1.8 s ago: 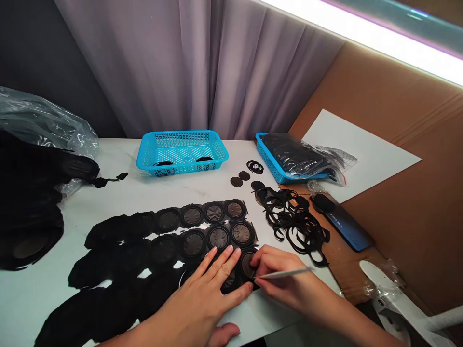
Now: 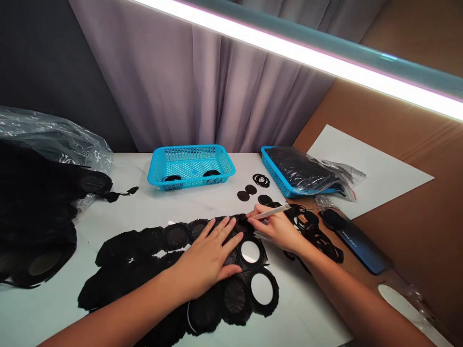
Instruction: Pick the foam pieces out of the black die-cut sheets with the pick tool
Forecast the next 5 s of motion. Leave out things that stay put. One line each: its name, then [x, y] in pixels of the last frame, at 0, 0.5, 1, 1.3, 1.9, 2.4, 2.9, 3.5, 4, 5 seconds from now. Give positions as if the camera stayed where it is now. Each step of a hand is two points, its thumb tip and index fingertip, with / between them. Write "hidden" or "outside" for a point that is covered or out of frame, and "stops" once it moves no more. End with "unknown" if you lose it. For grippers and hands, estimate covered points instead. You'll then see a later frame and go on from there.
silver pick tool: [269, 213] [262, 218] [284, 187] [242, 215] [239, 221] [276, 194] [250, 252] [250, 260] [248, 255] [275, 313]
black foam disc: [244, 222] [260, 200] [274, 181] hidden hidden hidden hidden hidden hidden hidden
black foam disc: [228, 257] [228, 257] [228, 257] [228, 257] [228, 257] [228, 257] hidden hidden hidden [236, 273]
left hand: [242, 275]/[244, 239] [237, 269]/[245, 239] [239, 273]/[244, 239] [216, 276]/[223, 241] [213, 276]/[223, 243] [214, 275]/[222, 242] [210, 323]/[227, 278] [209, 322]/[227, 279] [209, 319]/[227, 279] outside/[235, 324]
right hand: [251, 218]/[254, 224] [246, 227]/[253, 230] [274, 190]/[276, 195] [226, 225]/[230, 229] [224, 232]/[230, 235] [258, 195]/[260, 200] [230, 266]/[238, 271] [229, 270]/[235, 274] [229, 267]/[235, 271] [249, 293]/[241, 295]

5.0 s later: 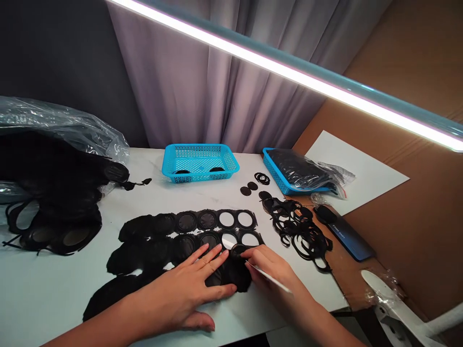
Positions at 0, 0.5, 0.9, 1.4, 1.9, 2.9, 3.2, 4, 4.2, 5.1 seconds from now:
silver pick tool: [271, 279] [261, 267] [260, 267] [260, 322] [316, 218] [256, 200] [264, 199] [235, 231] [235, 244] [229, 252]
black die-cut sheet: [185, 260] [185, 260] [185, 260] [185, 260] [185, 260] [185, 259] [185, 257] [186, 239] stops
left hand: [212, 333]/[237, 288] [212, 336]/[238, 290] [212, 337]/[239, 290] [212, 336]/[238, 291] [209, 326]/[232, 272] [154, 218]/[142, 217] [152, 219]/[138, 229] [171, 275]/[178, 233] [173, 306]/[190, 250] [187, 301]/[203, 272]
right hand: [250, 264]/[243, 265] [241, 277]/[246, 284] [240, 279]/[247, 284] [242, 289]/[238, 300] [298, 211]/[300, 217] [239, 204]/[246, 206] [246, 195]/[250, 202] [214, 238]/[220, 243] [211, 254]/[218, 256] [210, 264]/[218, 263]

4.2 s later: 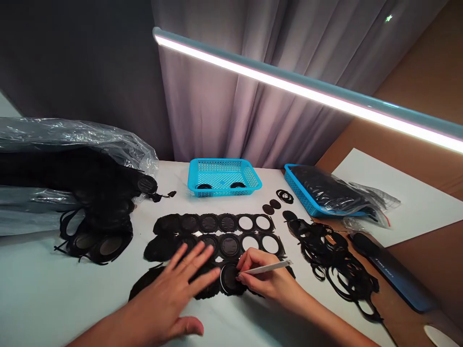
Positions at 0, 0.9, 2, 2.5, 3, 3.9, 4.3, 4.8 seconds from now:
silver pick tool: [265, 268] [259, 277] [249, 235] [248, 237] [277, 197] [243, 214] [241, 226] [248, 208]
black foam disc: [229, 247] [229, 247] [229, 247] [229, 247] [256, 198] hidden hidden hidden
left hand: [202, 332]/[218, 269] [213, 327]/[230, 296] [214, 290]/[229, 259] [214, 291]/[230, 259] [216, 292]/[229, 259] [220, 258]/[230, 232] [221, 257]/[229, 232] [219, 255]/[224, 231]
right hand: [240, 276]/[248, 280] [239, 287]/[248, 288] [235, 248]/[241, 251] [233, 250]/[239, 252] [258, 198]/[260, 206] [229, 223]/[232, 225] [230, 225]/[228, 229] [233, 216]/[232, 220]

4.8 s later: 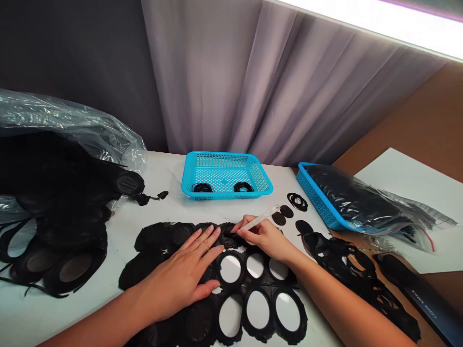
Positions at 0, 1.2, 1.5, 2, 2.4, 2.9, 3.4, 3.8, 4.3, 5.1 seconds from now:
silver pick tool: [257, 221] [256, 221] [257, 220] [256, 220] [251, 228] [251, 230] [284, 205] [226, 226] [224, 229] [224, 230]
black foam disc: [229, 234] [229, 234] [229, 234] [229, 234] [229, 234] [229, 234] [266, 198] hidden hidden hidden
right hand: [237, 231]/[236, 235] [237, 231]/[236, 235] [237, 231]/[236, 235] [237, 231]/[237, 236] [232, 239]/[237, 245] [231, 240]/[236, 245] [267, 202]/[269, 208] [208, 237]/[208, 242] [204, 244]/[208, 249] [205, 244]/[208, 246]

